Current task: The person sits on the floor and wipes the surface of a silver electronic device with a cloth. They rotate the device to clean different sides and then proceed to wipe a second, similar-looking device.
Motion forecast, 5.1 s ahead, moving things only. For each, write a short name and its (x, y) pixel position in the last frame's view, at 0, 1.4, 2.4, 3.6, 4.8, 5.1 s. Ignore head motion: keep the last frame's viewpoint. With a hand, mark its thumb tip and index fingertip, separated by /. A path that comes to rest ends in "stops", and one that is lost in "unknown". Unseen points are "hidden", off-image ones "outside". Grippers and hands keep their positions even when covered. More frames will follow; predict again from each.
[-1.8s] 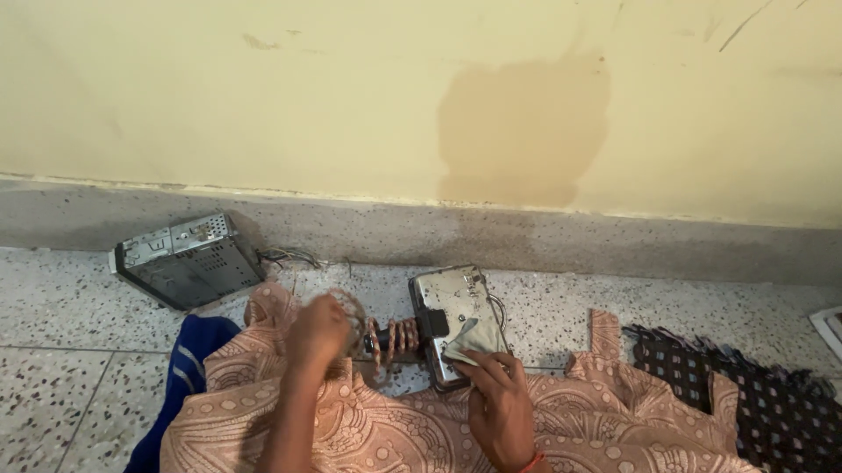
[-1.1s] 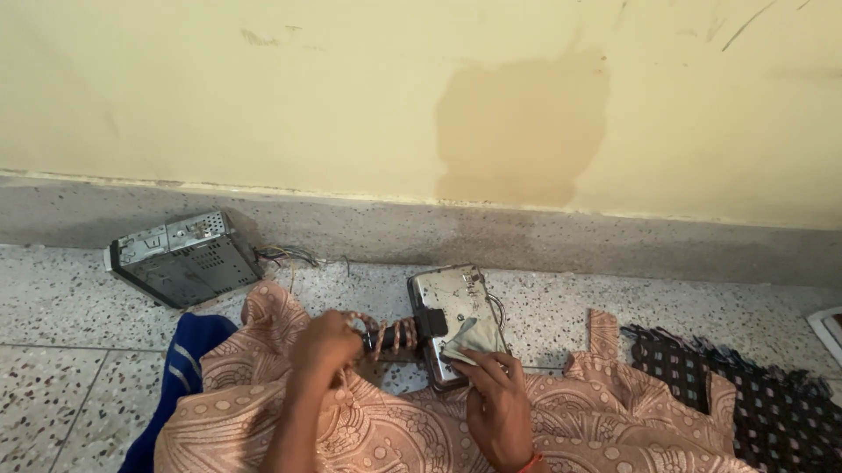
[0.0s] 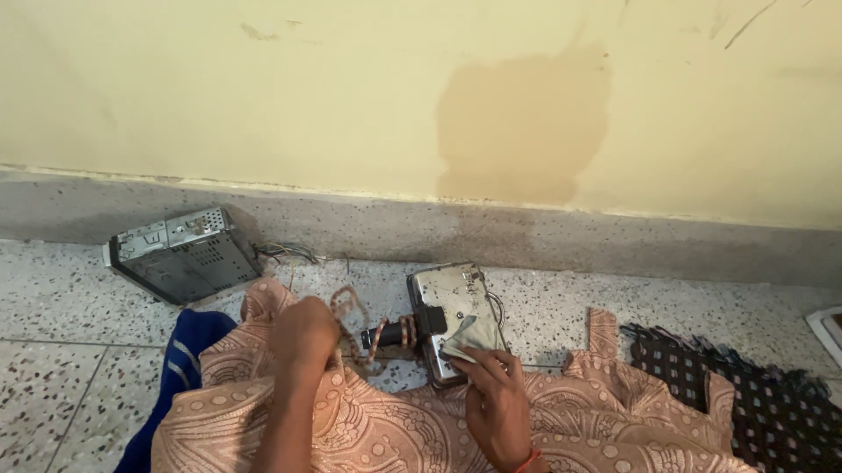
pale grey cloth: (471, 338) (469, 337) (469, 338) (493, 332) (452, 343) (462, 341)
orange braided power cord: (372, 328) (359, 297) (366, 311) (340, 309) stops
left hand: (323, 323)/(320, 320) (402, 317)/(377, 278) (355, 337)/(358, 346) (382, 357)/(385, 331) (407, 340)/(392, 329) (413, 348)/(399, 353)
right hand: (481, 391)/(457, 360) (480, 390)/(454, 359) (481, 390)/(457, 361) (501, 375)/(470, 345) (442, 394)/(436, 372) (459, 390)/(448, 366)

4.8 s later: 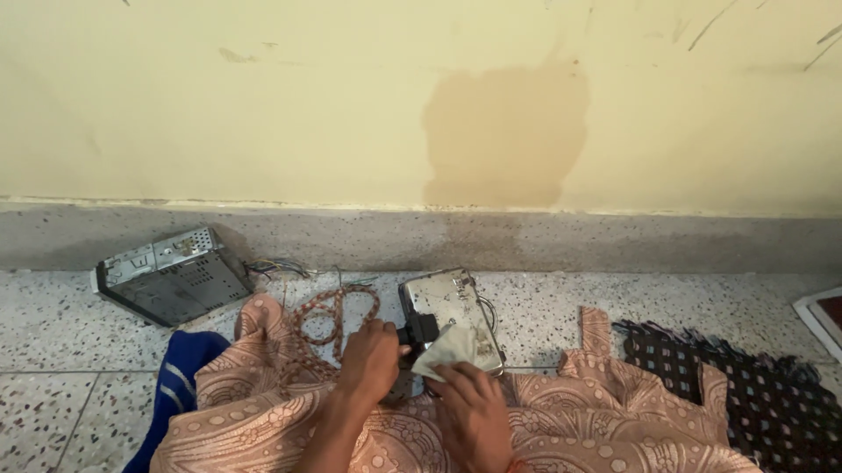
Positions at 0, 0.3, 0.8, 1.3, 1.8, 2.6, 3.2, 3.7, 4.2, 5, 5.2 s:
pale grey cloth: (447, 351) (457, 349) (487, 332) (430, 343) (477, 354) (448, 347) (451, 366) (442, 386) (470, 374) (478, 379) (482, 371)
left hand: (403, 350)/(388, 340) (409, 357)/(396, 364) (448, 403)/(420, 395) (439, 410)/(427, 401) (460, 384)/(434, 383) (418, 349)/(421, 329) stops
right hand: (440, 402)/(433, 381) (457, 398)/(445, 374) (489, 374)/(479, 349) (451, 392)/(427, 347) (484, 377)/(473, 345) (461, 396)/(439, 380) (487, 391)/(461, 369) (473, 410)/(450, 407) (494, 400)/(475, 384) (490, 397)/(480, 374) (491, 384)/(482, 363)

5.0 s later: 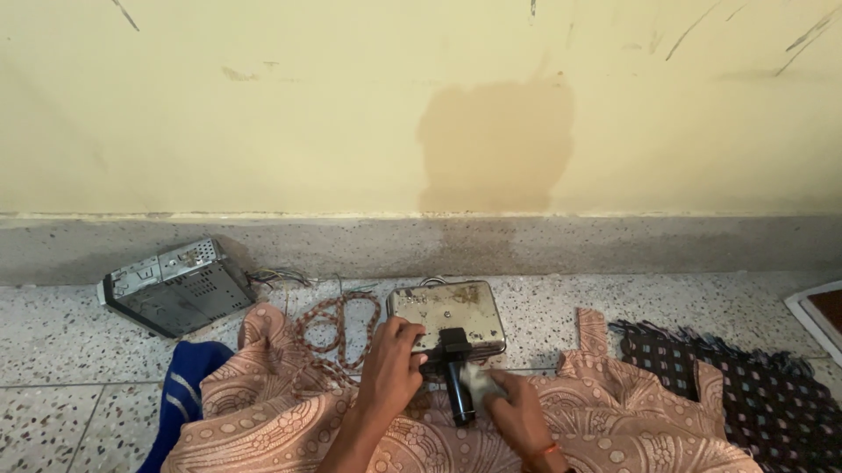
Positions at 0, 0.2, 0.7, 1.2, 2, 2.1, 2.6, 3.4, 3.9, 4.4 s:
pale grey cloth: (479, 382) (482, 374) (471, 381) (481, 382) (420, 365) (429, 367) (443, 383) (390, 298) (428, 322) (402, 293)
left hand: (421, 358)/(421, 331) (422, 359)/(423, 332) (419, 360)/(423, 332) (421, 358)/(424, 331) (413, 378)/(399, 365) (427, 393)/(423, 385) (441, 407)/(440, 402) (396, 331)/(392, 311) (418, 356)/(430, 334) (398, 331)/(401, 302)
right hand: (491, 400)/(480, 378) (491, 387)/(482, 366) (485, 400)/(478, 392) (497, 396)/(489, 380) (493, 381)/(493, 364) (487, 386)/(484, 369) (478, 397)/(474, 372) (460, 397)/(465, 371) (457, 399)/(463, 377) (456, 403)/(466, 379)

